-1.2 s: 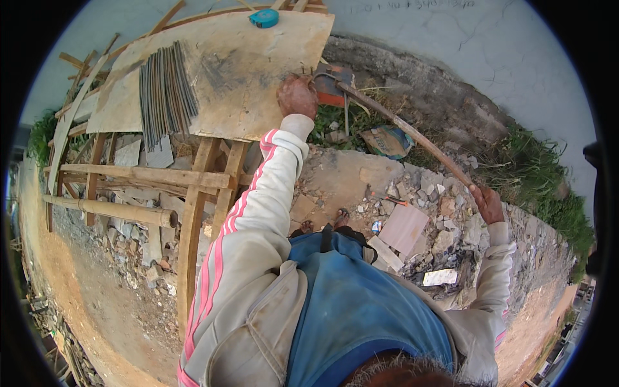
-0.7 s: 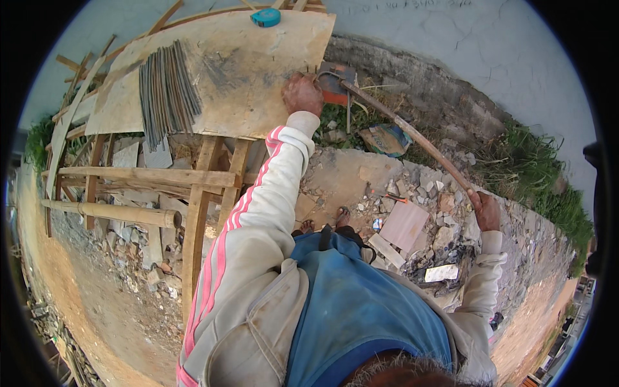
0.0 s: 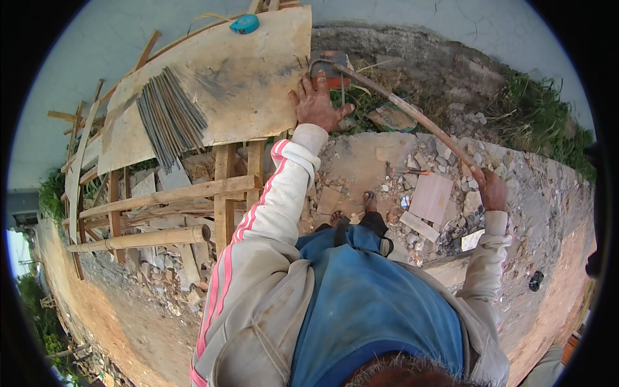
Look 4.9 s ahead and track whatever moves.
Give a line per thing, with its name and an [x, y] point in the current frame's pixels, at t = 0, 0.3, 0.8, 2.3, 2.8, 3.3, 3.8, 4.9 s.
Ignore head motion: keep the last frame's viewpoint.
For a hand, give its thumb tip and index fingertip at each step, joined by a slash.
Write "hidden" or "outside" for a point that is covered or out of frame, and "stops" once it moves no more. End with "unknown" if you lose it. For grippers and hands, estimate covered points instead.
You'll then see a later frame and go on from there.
long rusty rebar bending wrench: [418, 116] [407, 133] [409, 124] [398, 121] [373, 43] [310, 33] [311, 35] [350, 26]
bent steel rebar piece: [325, 62] [325, 61] [324, 60] [319, 62] [312, 49] [298, 53] [297, 59] [303, 69]
left hand: [351, 106]/[316, 72] [339, 104]/[317, 71] [313, 81]/[292, 69] [333, 96]/[315, 78] [334, 66]/[304, 54] [294, 63]/[291, 61] [289, 66]/[291, 65] [289, 80]/[284, 80]
right hand: [472, 168]/[481, 176] [452, 194]/[463, 201] [457, 186]/[466, 193] [444, 183]/[457, 190] [404, 112]/[406, 117] [356, 79]/[354, 85] [354, 75]/[357, 81] [403, 74]/[403, 75]

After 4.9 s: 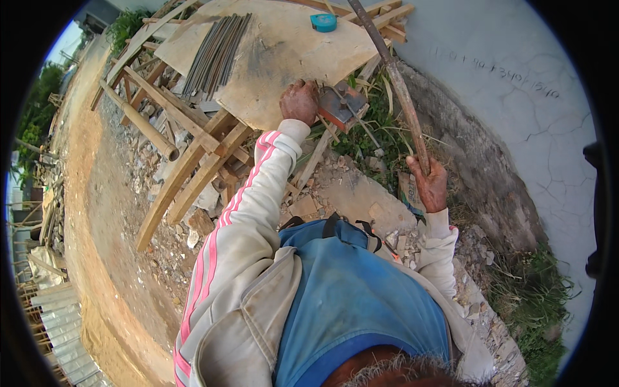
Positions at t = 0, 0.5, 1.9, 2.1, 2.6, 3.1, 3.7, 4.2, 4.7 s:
long rusty rebar bending wrench: [399, 82] [410, 146] [410, 103] [388, 67] [417, 57] [405, 56] [395, 43] [379, 42] [364, 35]
bent steel rebar piece: [335, 91] [337, 92] [347, 85] [342, 86] [369, 105] [363, 103] [342, 103] [345, 99] [336, 104]
left hand: [314, 92]/[312, 89] [318, 91]/[314, 88] [324, 100]/[331, 101] [323, 102]/[329, 103] [359, 116]/[364, 106] [361, 94]/[381, 90] [363, 36]/[373, 34] [349, 41]/[358, 37] [331, 59]/[335, 54]
right hand: [409, 159]/[412, 161] [427, 201]/[434, 201] [375, 130]/[373, 124] [361, 107]/[361, 100] [369, 87]/[369, 91] [356, 92]/[359, 102] [368, 75]/[375, 81] [373, 73]/[380, 74] [357, 62]/[363, 65]

